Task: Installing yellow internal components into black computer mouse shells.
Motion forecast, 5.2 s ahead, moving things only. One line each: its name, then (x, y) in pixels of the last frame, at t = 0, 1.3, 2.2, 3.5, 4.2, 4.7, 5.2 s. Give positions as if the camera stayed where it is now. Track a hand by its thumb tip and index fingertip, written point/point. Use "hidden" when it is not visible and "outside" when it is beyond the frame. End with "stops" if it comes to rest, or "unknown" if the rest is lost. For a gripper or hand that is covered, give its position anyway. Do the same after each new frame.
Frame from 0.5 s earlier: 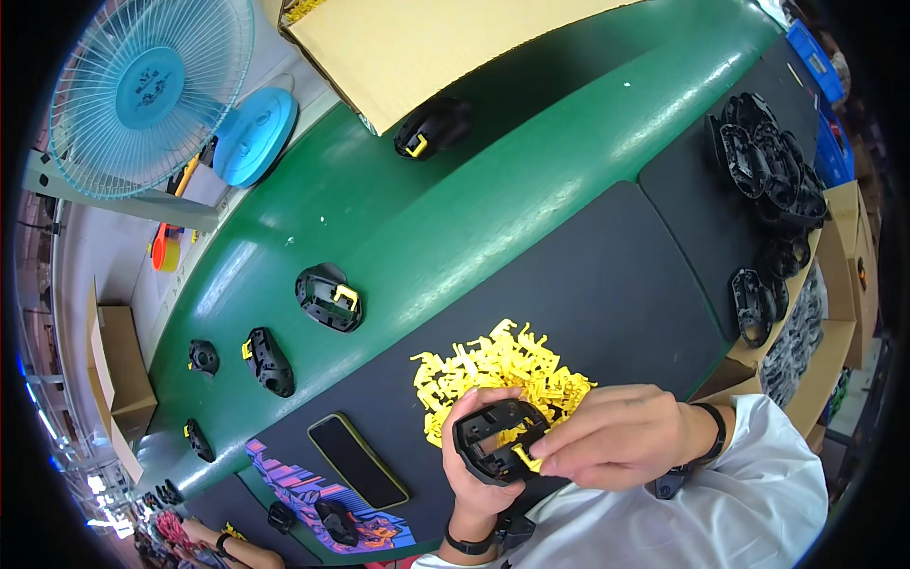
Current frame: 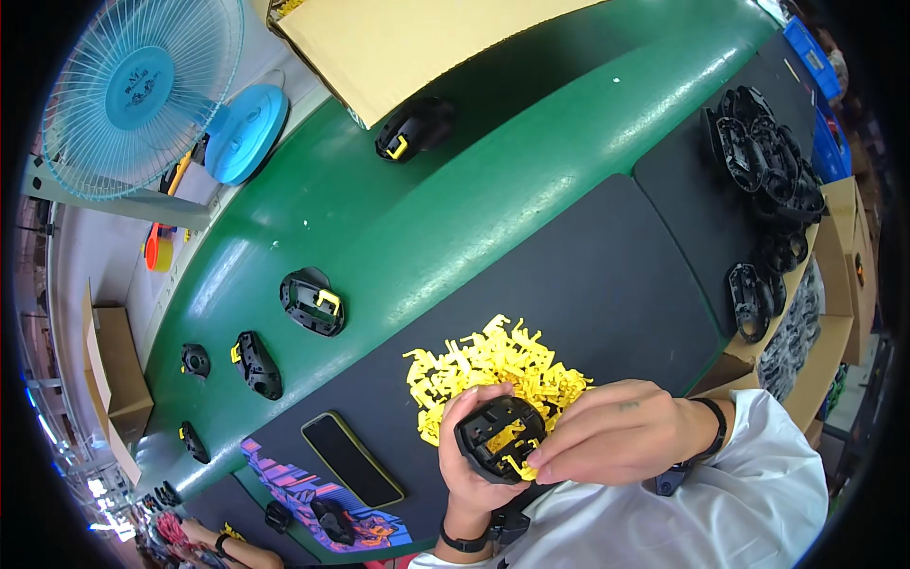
black mouse shell: (499, 440) (494, 444) (465, 450) (490, 170) stops
yellow plastic clip: (520, 468) (513, 473) hidden (483, 136) stops
black mouse shell: (739, 152) (739, 152) (739, 152) (739, 152) (693, 190) (447, 462) (483, 441)
left hand: (544, 475)/(466, 391) (551, 480)/(458, 403) (454, 465)/(399, 424) (452, 449)/(436, 414) (501, 461)/(487, 428) (454, 515)/(415, 409) (517, 484)/(444, 408)
right hand: (558, 466)/(545, 465) (535, 469)/(520, 467) (533, 484)/(487, 478) (623, 302)/(613, 251) (714, 224)/(715, 192) (535, 355)/(531, 346) (541, 363)/(533, 353)

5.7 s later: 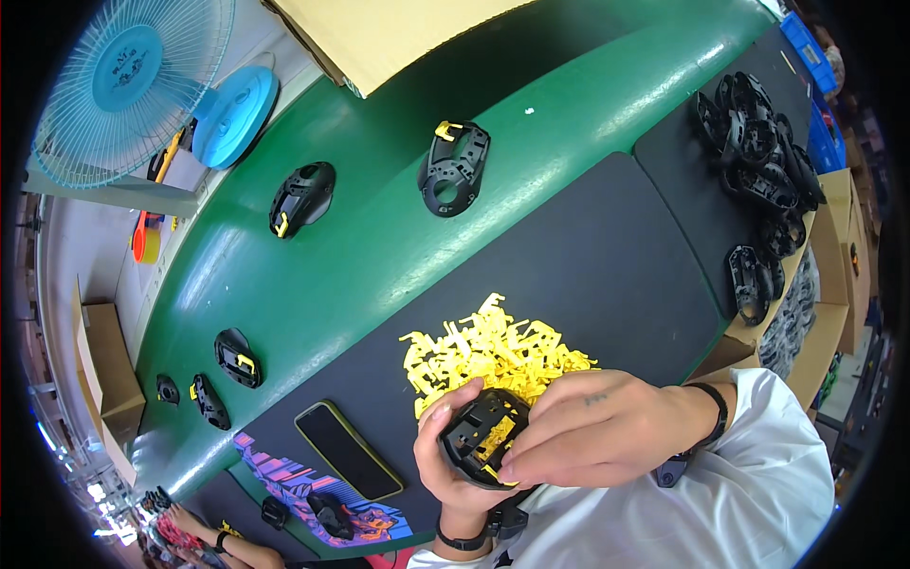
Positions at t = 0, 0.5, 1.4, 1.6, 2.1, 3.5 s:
black mouse shell: (486, 438) (514, 417) (581, 370) (634, 367) (670, 215) (544, 96)
yellow plastic clip: (496, 475) (539, 444) hidden hidden (645, 209) (512, 88)
black mouse shell: (748, 284) (748, 284) (748, 284) (748, 284) (748, 284) (556, 437)
left hand: (553, 473)/(437, 406) (575, 458)/(457, 393) (512, 427)/(483, 385) (573, 426)/(513, 345) (605, 392)/(554, 342) (568, 463)/(543, 357)
right hand: (541, 474)/(519, 470) (562, 452)/(540, 447) (617, 442)/(576, 439) (609, 439)/(591, 441) (662, 275)/(672, 255) (613, 345)/(591, 327)

